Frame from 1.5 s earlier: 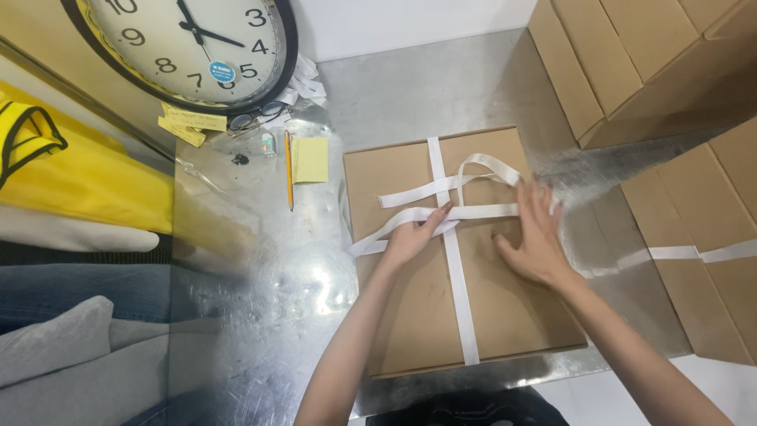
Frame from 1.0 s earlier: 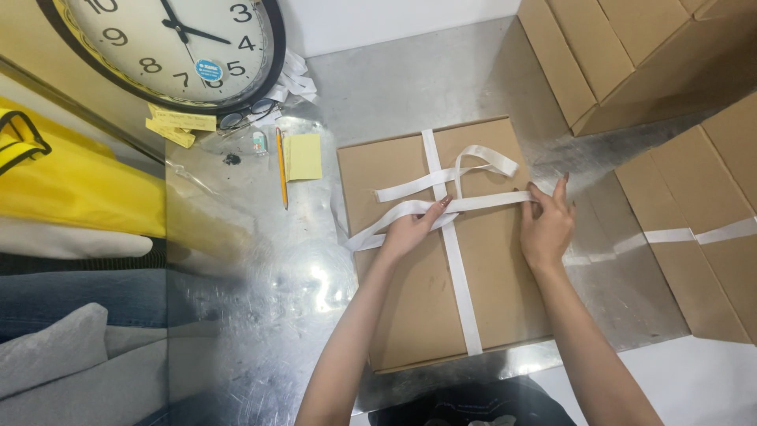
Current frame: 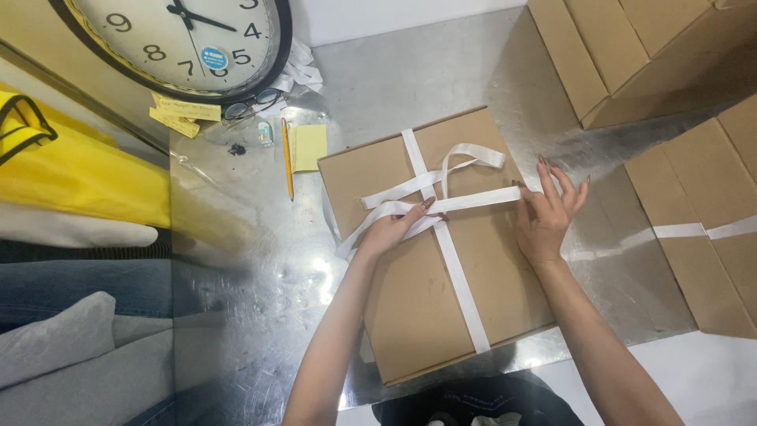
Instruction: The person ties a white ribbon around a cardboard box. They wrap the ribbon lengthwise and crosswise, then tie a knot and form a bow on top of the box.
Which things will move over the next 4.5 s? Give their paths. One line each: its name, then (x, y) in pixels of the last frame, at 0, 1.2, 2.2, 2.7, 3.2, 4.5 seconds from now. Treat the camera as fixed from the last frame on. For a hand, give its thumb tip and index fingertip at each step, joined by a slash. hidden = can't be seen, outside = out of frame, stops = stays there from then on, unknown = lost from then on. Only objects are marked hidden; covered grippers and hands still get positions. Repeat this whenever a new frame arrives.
white ribbon: (433, 207) (430, 214) (428, 207) (428, 205) (422, 212) (427, 222)
left hand: (431, 206)/(434, 205) (419, 215)/(427, 217) (417, 214)/(416, 213) (415, 212)/(417, 213) (407, 213)/(411, 212) (371, 197)/(377, 194)
right hand: (517, 188)/(519, 193) (520, 131)/(501, 130) (499, 208)/(536, 179) (518, 196)/(516, 198) (490, 214)/(490, 182) (490, 255)/(496, 265)

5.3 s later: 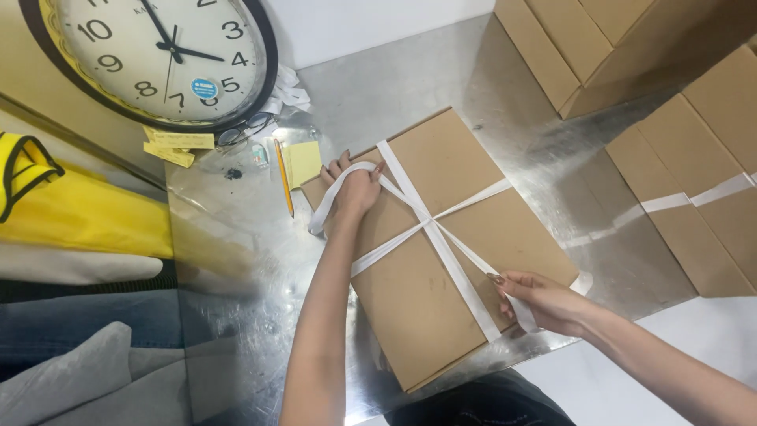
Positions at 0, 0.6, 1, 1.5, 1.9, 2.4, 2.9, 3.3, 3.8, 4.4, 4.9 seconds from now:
flat cardboard box: (438, 243) (449, 223) (456, 205) (451, 209) stops
white ribbon: (428, 221) (444, 205) (447, 194) (445, 199) (441, 201) (444, 200) (449, 199) (448, 199) (448, 202) stops
left hand: (379, 170)/(372, 175) (369, 212)/(371, 204) (383, 220)/(341, 210) (373, 170)/(396, 190) (431, 178)/(433, 194) (457, 195)/(429, 194) (458, 195)/(436, 196) (455, 198)/(432, 195) (456, 198)/(431, 193) (457, 198)/(430, 190) (468, 202)/(427, 192)
right hand: (495, 281)/(503, 299) (530, 198)/(526, 213) (527, 166)/(522, 175) (533, 182)/(543, 192) (534, 181)/(540, 192) (532, 178)/(540, 186) (504, 219)/(507, 215) (478, 229)/(479, 206) (484, 232)/(494, 211) (494, 230)/(507, 226) (600, 264)/(607, 272)

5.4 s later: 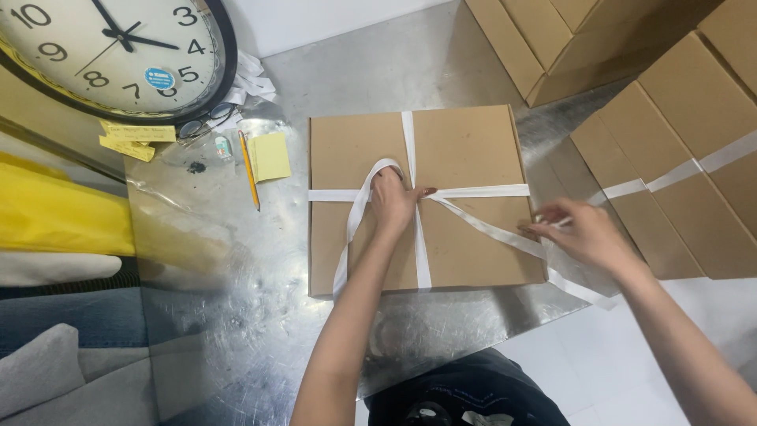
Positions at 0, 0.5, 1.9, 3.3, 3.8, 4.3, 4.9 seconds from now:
white ribbon: (420, 194) (417, 192) (406, 191) (405, 188) (400, 173) (408, 179) (409, 171)
left hand: (436, 191)/(397, 180) (421, 179)/(393, 174) (247, 278)/(254, 263) (391, 200)/(391, 206) (383, 119)/(387, 126) (392, 172)/(393, 182) (380, 185)/(382, 205)
right hand: (530, 229)/(539, 218) (463, 228)/(464, 233) (392, 172)/(399, 168) (390, 181)/(387, 162) (391, 184)/(387, 178) (406, 178)/(410, 175) (406, 160)/(409, 157)

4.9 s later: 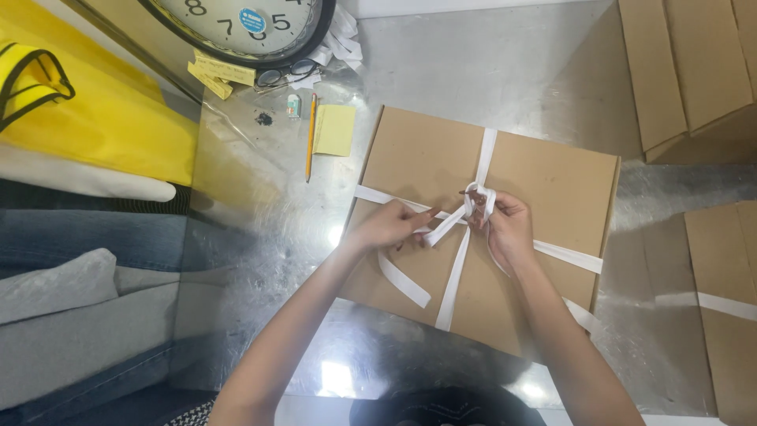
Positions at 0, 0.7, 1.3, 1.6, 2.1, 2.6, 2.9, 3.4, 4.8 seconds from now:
white ribbon: (472, 209) (465, 214) (465, 208) (460, 209) (456, 216) (457, 214) (462, 216) (473, 214) (475, 223)
left hand: (433, 217)/(429, 235) (414, 218)/(414, 203) (447, 230)/(452, 232) (431, 208)/(438, 213) (448, 232)/(451, 243) (436, 199)/(438, 182) (458, 200)/(458, 198) (456, 193)/(456, 195) (455, 203)/(452, 212)
right hand: (472, 195)/(477, 193) (468, 193)/(471, 190) (458, 200)/(464, 185) (455, 210)/(455, 191) (455, 217)/(450, 202) (463, 215)/(449, 203) (469, 216)/(455, 206) (479, 207)/(476, 194) (504, 218)/(502, 215)

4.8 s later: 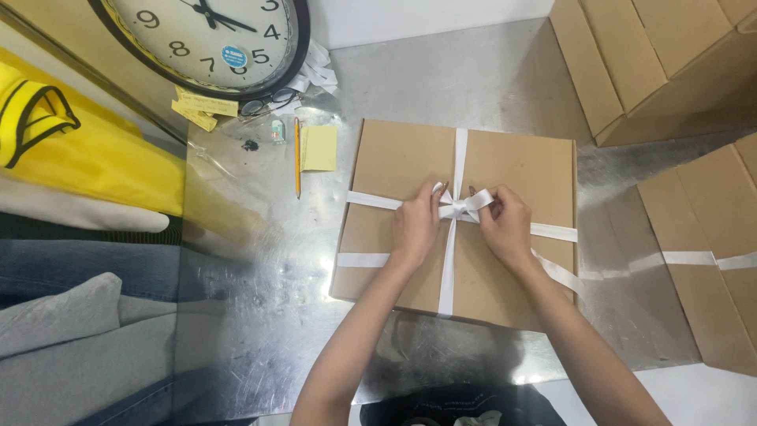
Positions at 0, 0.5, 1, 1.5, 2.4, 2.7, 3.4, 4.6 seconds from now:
left hand: (438, 192)/(436, 203) (422, 190)/(419, 199) (424, 188)/(422, 194) (416, 194)/(415, 197) (414, 201)/(412, 202) (412, 204)/(411, 205) (407, 210)/(407, 215) (392, 243)/(380, 219)
right hand: (483, 202)/(480, 199) (502, 210)/(501, 201) (498, 200)/(497, 198) (515, 215)/(516, 216) (506, 221)/(502, 213) (514, 199)/(514, 189) (514, 193)/(517, 189) (527, 205)/(526, 182)

